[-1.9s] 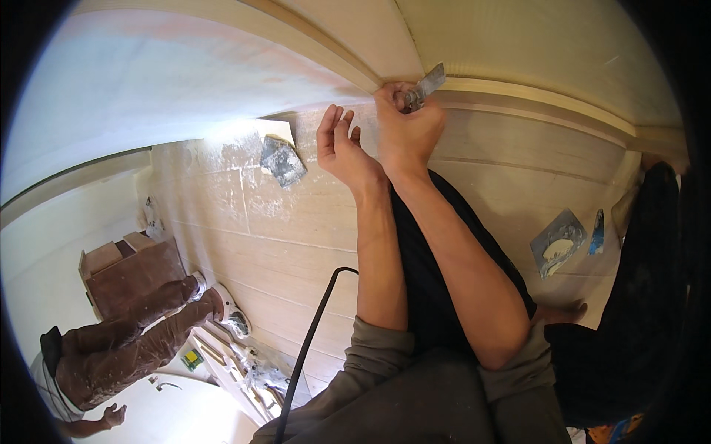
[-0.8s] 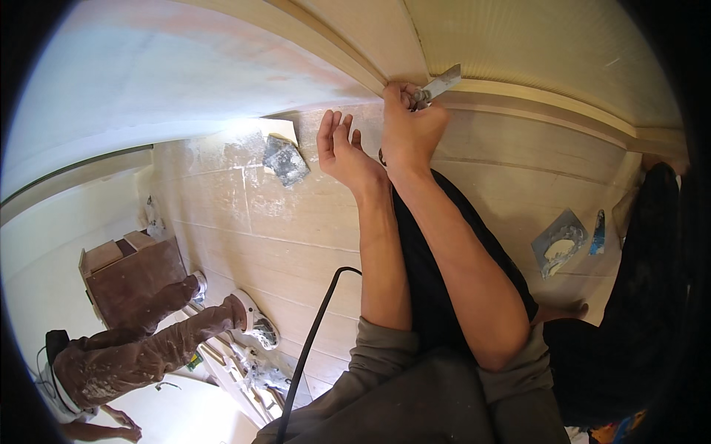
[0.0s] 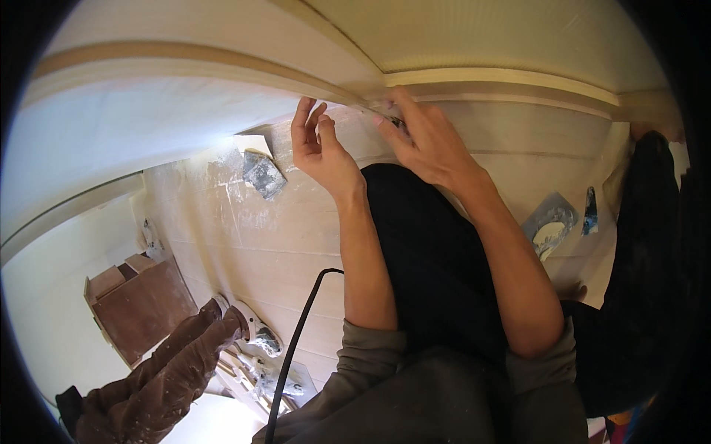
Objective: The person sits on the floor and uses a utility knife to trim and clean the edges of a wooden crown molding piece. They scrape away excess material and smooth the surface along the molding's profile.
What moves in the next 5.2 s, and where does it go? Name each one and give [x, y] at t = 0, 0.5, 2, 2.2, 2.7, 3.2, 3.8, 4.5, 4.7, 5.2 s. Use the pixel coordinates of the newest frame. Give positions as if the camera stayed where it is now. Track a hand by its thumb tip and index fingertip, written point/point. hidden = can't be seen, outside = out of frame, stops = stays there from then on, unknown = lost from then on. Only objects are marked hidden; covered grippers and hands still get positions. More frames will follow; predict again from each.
metal utility knife: [393, 120] [354, 101] [366, 108] [360, 103] [360, 96] stops
right hand: [379, 118]/[395, 113] [364, 113]/[372, 112] [376, 122]/[380, 122] [368, 115]/[373, 114] [371, 107]/[376, 107] [373, 107]/[378, 107] [366, 108]/[374, 109] [364, 105]/[372, 107] [366, 105]/[372, 107] [361, 105]/[364, 106]

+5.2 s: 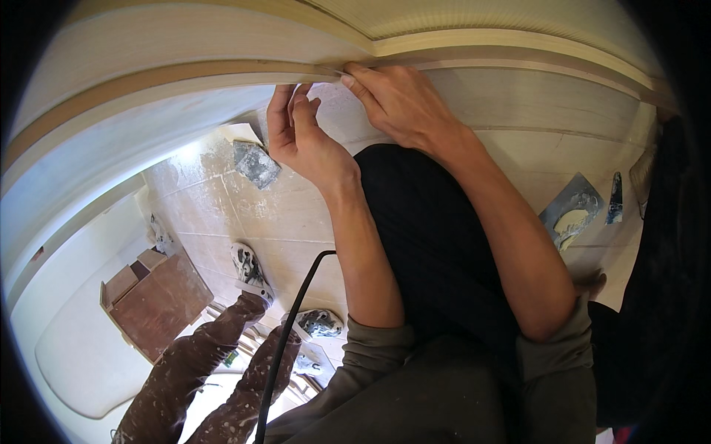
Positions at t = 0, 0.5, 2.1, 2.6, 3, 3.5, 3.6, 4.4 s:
metal utility knife: [341, 73] [340, 73] [342, 75] [440, 121] [436, 106] [335, 53] [338, 50] [291, 97]
left hand: [301, 98]/[287, 76] [299, 98]/[287, 77] [302, 96]/[286, 77] [338, 116]/[330, 91] [346, 97]/[369, 60] [360, 73]/[360, 58] [360, 70]/[359, 54] [373, 89]/[346, 57]
right hand: [347, 82]/[352, 82] [346, 83]/[347, 79] [350, 93]/[353, 85] [387, 103]/[401, 88] [375, 111]/[375, 87] [385, 43]/[411, 30] [398, 34]/[415, 27] [402, 88]/[415, 87]

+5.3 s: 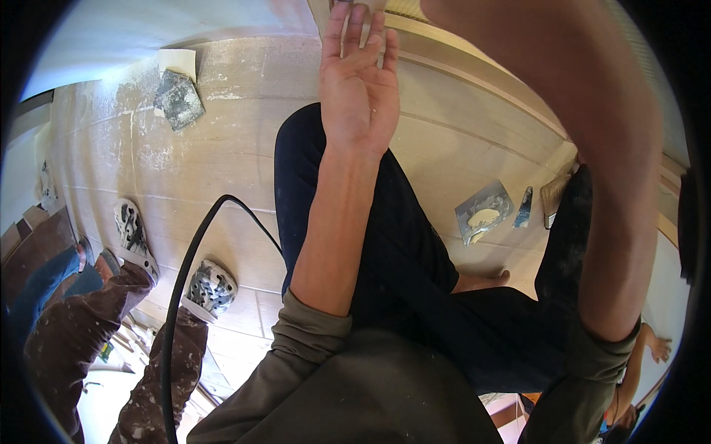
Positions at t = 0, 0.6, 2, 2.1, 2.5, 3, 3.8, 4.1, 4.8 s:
metal utility knife: [346, 2] [348, 3] [411, 9] [433, 14] [489, 42] [498, 50] [455, 54] stops
left hand: [376, 41]/[346, 7] [368, 50]/[336, 14] [350, 43]/[319, 26] [343, 36]/[300, 27] [327, 4]/[289, 3] [333, 5]/[287, 1] [303, 20]/[290, 24] [318, 3]/[295, 10] outside/[304, 6]
right hand: [479, 26]/[487, 31] [466, 33]/[474, 38] [480, 23]/[494, 32] [489, 26]/[502, 38] [524, 56]/[525, 61] [525, 64]/[527, 69] [480, 67]/[484, 77] [476, 68]/[478, 78] [473, 66]/[481, 77]

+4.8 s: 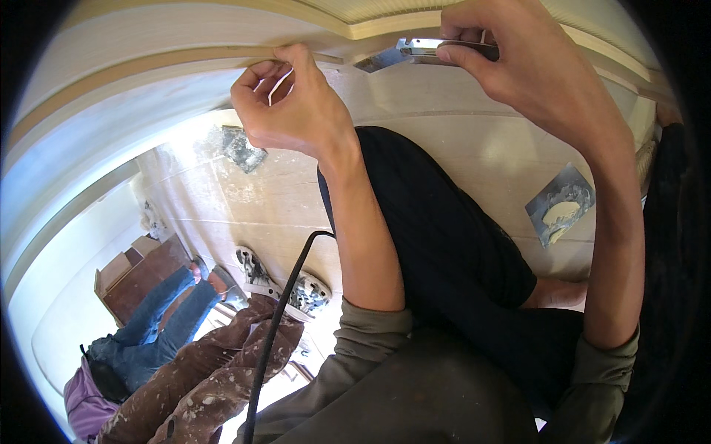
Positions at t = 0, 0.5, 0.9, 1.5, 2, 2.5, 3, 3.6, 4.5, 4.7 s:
metal utility knife: [427, 50] [387, 43] [369, 40] [274, 114] [263, 109] [254, 106] [256, 102] [231, 96] stops
left hand: [292, 48]/[275, 65] [251, 88]/[259, 78] [240, 97]/[249, 82] [258, 94]/[266, 71] [243, 94]/[259, 71] [233, 95]/[252, 73] [234, 92]/[258, 73] [214, 96]/[243, 74] stops
right hand: [457, 58]/[477, 66] [429, 51]/[448, 54] [383, 61]/[385, 34] [273, 114]/[266, 103] [258, 88]/[252, 92] [249, 89]/[242, 95] [252, 89]/[247, 92] [233, 93]/[232, 95] stops

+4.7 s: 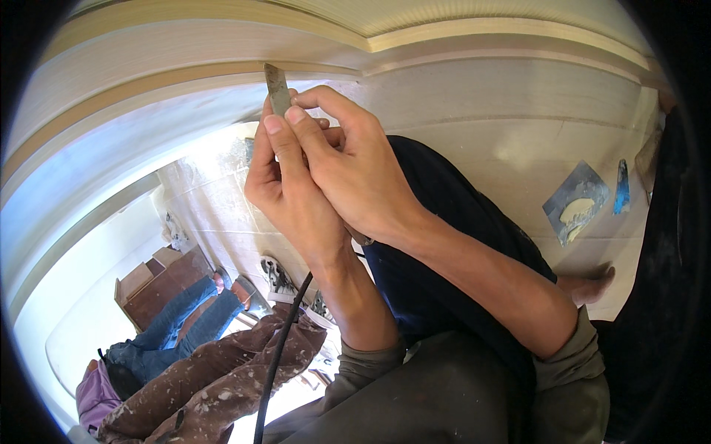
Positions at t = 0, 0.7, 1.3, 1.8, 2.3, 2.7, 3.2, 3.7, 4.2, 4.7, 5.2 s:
metal utility knife: [286, 118] [286, 117] [289, 117] [275, 116] [288, 114] [286, 115] [286, 114] [356, 107] [389, 94] [369, 102] [389, 95]
left hand: [269, 119]/[293, 98] [273, 119]/[299, 102] [277, 118]/[299, 98] [262, 124]/[287, 101] [275, 116]/[303, 100] [273, 118]/[306, 102] [268, 120]/[299, 101] [268, 101]/[209, 121] [272, 69]/[220, 94] [272, 98]/[261, 98] [276, 66]/[241, 86]
right hand: [289, 117]/[285, 119] [291, 118]/[287, 119] [295, 117]/[290, 118] [285, 120]/[280, 119] [295, 115]/[291, 117] [293, 120]/[292, 120] [289, 120]/[286, 119] [355, 110]/[353, 103] [397, 98]/[391, 89] [374, 107]/[369, 88] [394, 96]/[390, 84]

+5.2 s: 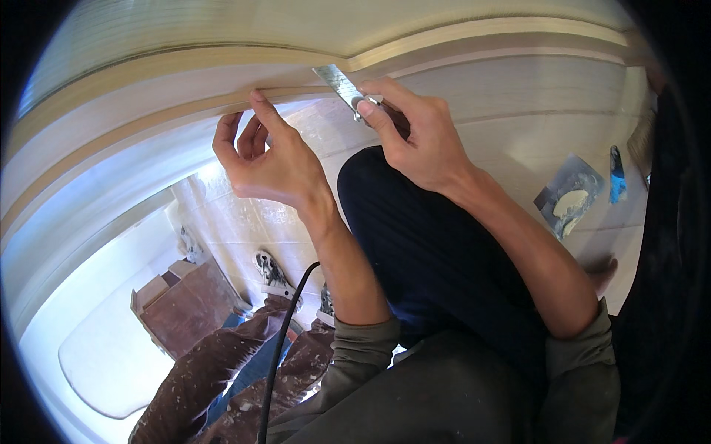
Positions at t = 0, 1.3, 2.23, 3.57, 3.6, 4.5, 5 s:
metal utility knife: [362, 108] [372, 138] [380, 122] [384, 102] [384, 102] [403, 108] [391, 88]
left hand: [262, 91]/[236, 109] [316, 111]/[310, 104] [324, 111]/[318, 95] [315, 110]/[315, 101] [315, 110]/[315, 101] [321, 109]/[319, 98] [343, 105]/[336, 93]
right hand: [366, 108]/[364, 98] [359, 112]/[354, 108] [359, 114]/[360, 115] [356, 85]/[356, 90] [356, 85]/[355, 90] [382, 93]/[387, 102] [389, 92]/[392, 88]

